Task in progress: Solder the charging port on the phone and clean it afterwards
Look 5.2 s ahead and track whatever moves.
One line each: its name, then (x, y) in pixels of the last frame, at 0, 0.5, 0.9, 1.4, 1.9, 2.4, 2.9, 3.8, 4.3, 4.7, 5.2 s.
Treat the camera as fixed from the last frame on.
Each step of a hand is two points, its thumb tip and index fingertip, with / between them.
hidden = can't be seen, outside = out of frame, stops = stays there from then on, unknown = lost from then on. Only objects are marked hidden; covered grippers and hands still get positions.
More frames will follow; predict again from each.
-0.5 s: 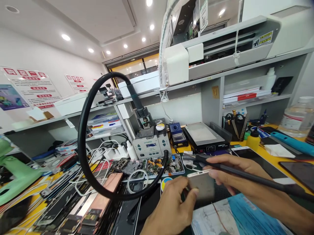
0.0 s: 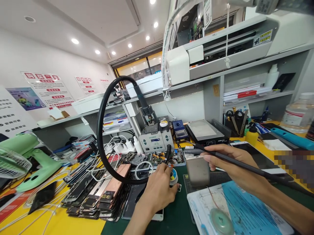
silver smartphone: (198, 171) (196, 166) (197, 167) (197, 175) (196, 175) (195, 175) (192, 176) (195, 180) (188, 171) (188, 170) (195, 181)
black soldering iron: (230, 161) (229, 164) (227, 161) (224, 163) (221, 165) (218, 161) (209, 163) (208, 169) (204, 164) (203, 164) (206, 170)
left hand: (177, 184)/(175, 172) (177, 179)/(176, 168) (178, 175)/(171, 167) (184, 174)/(179, 162) (185, 173)/(179, 164) (185, 174)/(182, 167) (189, 168)/(182, 165) (190, 172)/(183, 166) (189, 172)/(181, 165) unknown
right hand: (205, 155)/(204, 149) (205, 158)/(203, 151) (204, 154)/(203, 149) (203, 159)/(201, 154) (200, 161)/(198, 154) (197, 156)/(196, 148) (189, 155)/(183, 150) (193, 166)/(188, 164) (191, 163)/(190, 166) (191, 164)/(190, 164) (196, 164)/(190, 165)

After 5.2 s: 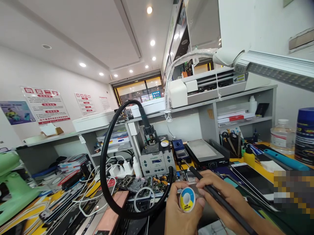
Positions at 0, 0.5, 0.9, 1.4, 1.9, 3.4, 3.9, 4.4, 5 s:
silver smartphone: (207, 209) (205, 207) (204, 204) (203, 205) (201, 205) (202, 197) stops
black soldering iron: (216, 195) (213, 191) (214, 190) (215, 192) (216, 192) (239, 175) (238, 175) (237, 175) (239, 177)
solder wire spool with blue and yellow label: (187, 200) (186, 200) (186, 199) (180, 200) (177, 190) stops
left hand: (203, 196)/(190, 191) (203, 202)/(188, 193) (196, 199)/(185, 194) (191, 200)/(179, 188) (190, 191)/(179, 180) (186, 183)/(180, 179) stops
right hand: (205, 189)/(199, 190) (205, 188)/(200, 188) (204, 187)/(201, 189) (205, 189)/(202, 191) (207, 189)/(204, 194) (227, 168)/(228, 171) (223, 167)/(226, 174) (222, 169)/(226, 175) (224, 172)/(225, 177)

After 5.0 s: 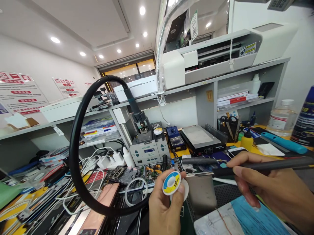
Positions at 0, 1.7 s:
black soldering iron: (248, 169) (232, 163)
right hand: (230, 164)/(228, 168) (216, 162)/(213, 153)

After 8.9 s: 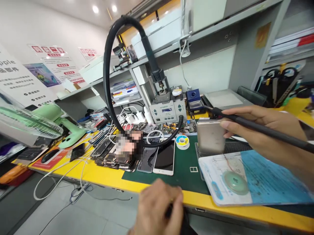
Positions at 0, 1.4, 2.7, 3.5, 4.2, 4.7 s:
silver smartphone: (211, 138) (214, 134) hidden (212, 131) (209, 130) (209, 129)
black soldering iron: (243, 122) (306, 103) (274, 125) (270, 127) (256, 127) (257, 127)
left hand: (178, 195)/(185, 198) (208, 131)/(208, 139) unknown
right hand: (221, 121)/(221, 112) (272, 104)/(266, 108) (257, 121)/(260, 125) (262, 126)/(261, 126) (247, 127)/(245, 125) (247, 130)/(248, 125)

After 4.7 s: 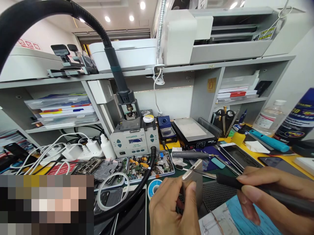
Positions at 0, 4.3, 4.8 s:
silver smartphone: (194, 181) (216, 198) (213, 191)
black soldering iron: (253, 188) hidden (261, 179)
left hand: (186, 183)/(192, 198) (204, 202)/(217, 199) (201, 206)/(212, 198)

